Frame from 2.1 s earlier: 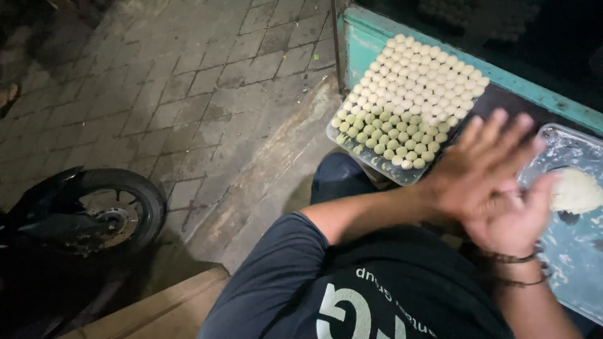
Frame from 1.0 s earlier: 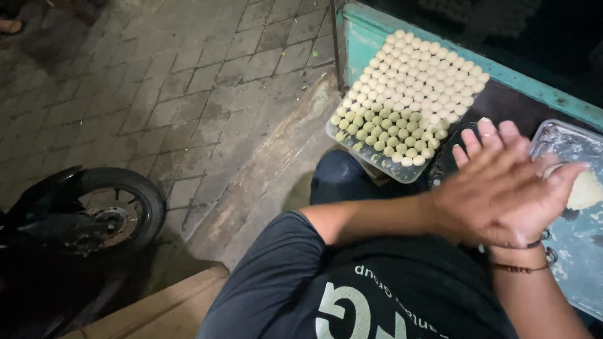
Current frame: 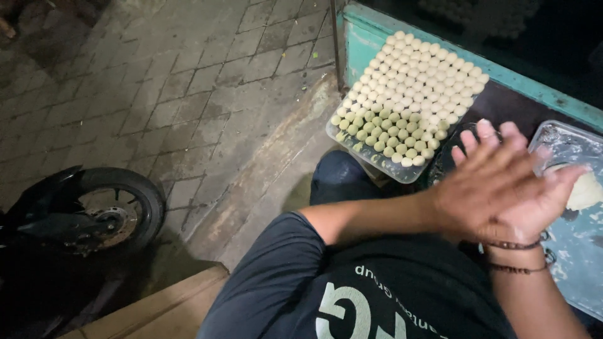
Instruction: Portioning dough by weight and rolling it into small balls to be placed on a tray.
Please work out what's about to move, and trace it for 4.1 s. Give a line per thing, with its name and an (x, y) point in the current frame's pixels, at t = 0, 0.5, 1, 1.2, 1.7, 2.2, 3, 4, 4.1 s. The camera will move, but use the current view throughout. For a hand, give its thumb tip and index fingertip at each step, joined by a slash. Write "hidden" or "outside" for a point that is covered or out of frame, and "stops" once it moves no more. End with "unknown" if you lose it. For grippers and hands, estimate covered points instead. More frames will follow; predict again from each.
small rolled dough ball: hidden hidden hidden hidden hidden hidden hidden (425, 129) (366, 111)
left hand: (518, 230)/(546, 171) (508, 217)/(541, 156) (510, 238)/(541, 176) (510, 200)/(527, 142) (515, 235)/(545, 173) (509, 205)/(530, 145) (505, 230)/(537, 175) (426, 139)/(430, 121) (371, 118)/(367, 105)
right hand: (579, 170)/(502, 127) (539, 173)/(469, 133) (567, 165)/(489, 131) (539, 167)/(468, 131) (532, 169)/(492, 127) (545, 166)/(497, 120) (554, 166)/(491, 134) (468, 157)/(474, 135) (483, 163)/(481, 152)

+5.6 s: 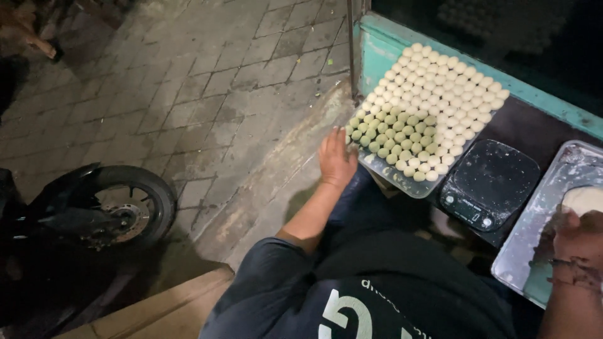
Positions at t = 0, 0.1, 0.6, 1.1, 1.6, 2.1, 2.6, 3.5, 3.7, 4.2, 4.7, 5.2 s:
small pinched dough portion: hidden hidden hidden hidden hidden hidden hidden (516, 197) (501, 182) (500, 177) stops
left hand: (355, 149)/(346, 132) (368, 155)/(363, 141) (413, 216)/(418, 210) (411, 215)/(416, 213) (411, 214)/(418, 208) (410, 211)/(417, 206) (406, 207)/(414, 199) stops

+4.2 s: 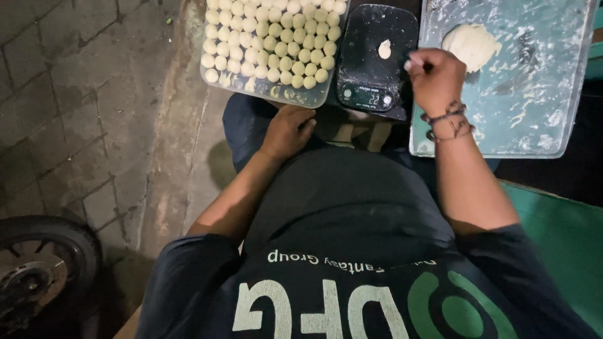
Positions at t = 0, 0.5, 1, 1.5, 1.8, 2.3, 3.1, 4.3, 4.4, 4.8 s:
right hand: (410, 66)/(409, 59) (405, 119)/(415, 118) (445, 70)/(446, 77) (453, 51)/(456, 60) (460, 57)/(453, 59) (457, 62)/(448, 58) (393, 49)/(383, 49) (426, 45)/(413, 36) (432, 44)/(423, 37) (422, 46)/(419, 39)

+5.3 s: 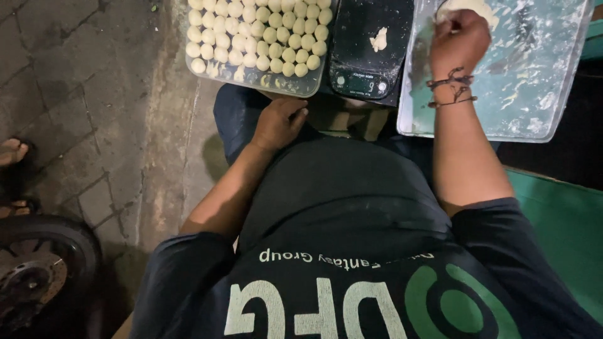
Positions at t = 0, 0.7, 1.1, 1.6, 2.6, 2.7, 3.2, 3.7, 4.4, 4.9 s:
small pinched dough portion: (379, 40) (379, 40) (379, 40) (379, 40) (381, 38) (380, 39) (367, 43) hidden hidden hidden
left hand: (305, 112)/(306, 102) (305, 113)/(306, 101) (307, 112)/(308, 102) (305, 112)/(307, 101) (305, 112)/(308, 103) (305, 113)/(308, 102) (313, 85)/(314, 92) (368, 27)/(377, 14) (323, 56)/(329, 44) (325, 92)/(331, 88)
right hand: (452, 25)/(441, 23) (444, 39)/(443, 41) (402, 43)/(409, 31) (386, 38)/(389, 40) (395, 27)/(397, 17) (390, 30)/(393, 18) (358, 50)/(371, 35) (387, 57)/(376, 53) (412, 66)/(407, 61) (440, 27)/(454, 34)

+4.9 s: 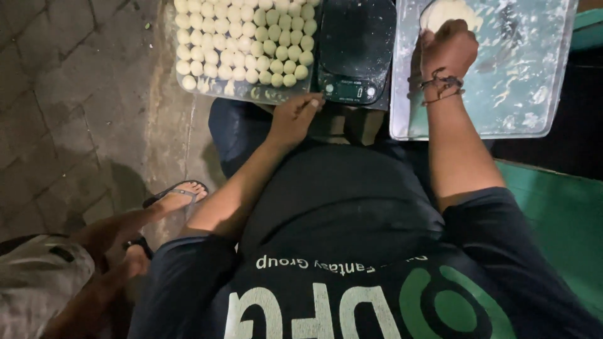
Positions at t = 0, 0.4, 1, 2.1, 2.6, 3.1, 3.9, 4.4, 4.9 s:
small pinched dough portion: hidden hidden hidden (405, 88) (372, 45) (352, 42) (361, 42) stops
left hand: (315, 102)/(322, 97) (316, 107)/(321, 100) (364, 133)/(371, 131) (395, 135)/(403, 116) (388, 150)/(400, 139) (391, 141)/(391, 135) (393, 135)/(390, 132) (354, 135)/(353, 135) (343, 131)/(345, 131)
right hand: (428, 30)/(443, 36) (449, 42)/(440, 46) (443, 48)/(438, 57) (407, 82)/(408, 82) (377, 46)/(372, 43) (359, 41)/(355, 33) (380, 39)/(366, 33) (404, 36)/(401, 33) (407, 44)/(401, 38)

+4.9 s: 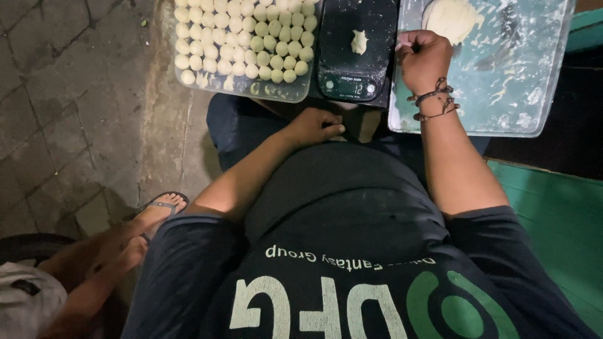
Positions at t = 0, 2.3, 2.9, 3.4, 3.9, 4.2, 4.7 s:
left hand: (340, 130)/(342, 130) (436, 111)/(437, 23) (443, 75)/(437, 3) (462, 60)/(424, 1) (425, 98)/(427, 9) (440, 89)/(435, 11) (428, 124)/(444, 30)
right hand: (404, 44)/(398, 38) (490, 13)/outside (394, 70)/(388, 77) (451, 43)/outside (440, 45)/(390, 5) (409, 55)/(392, 9) (410, 56)/(365, 23)

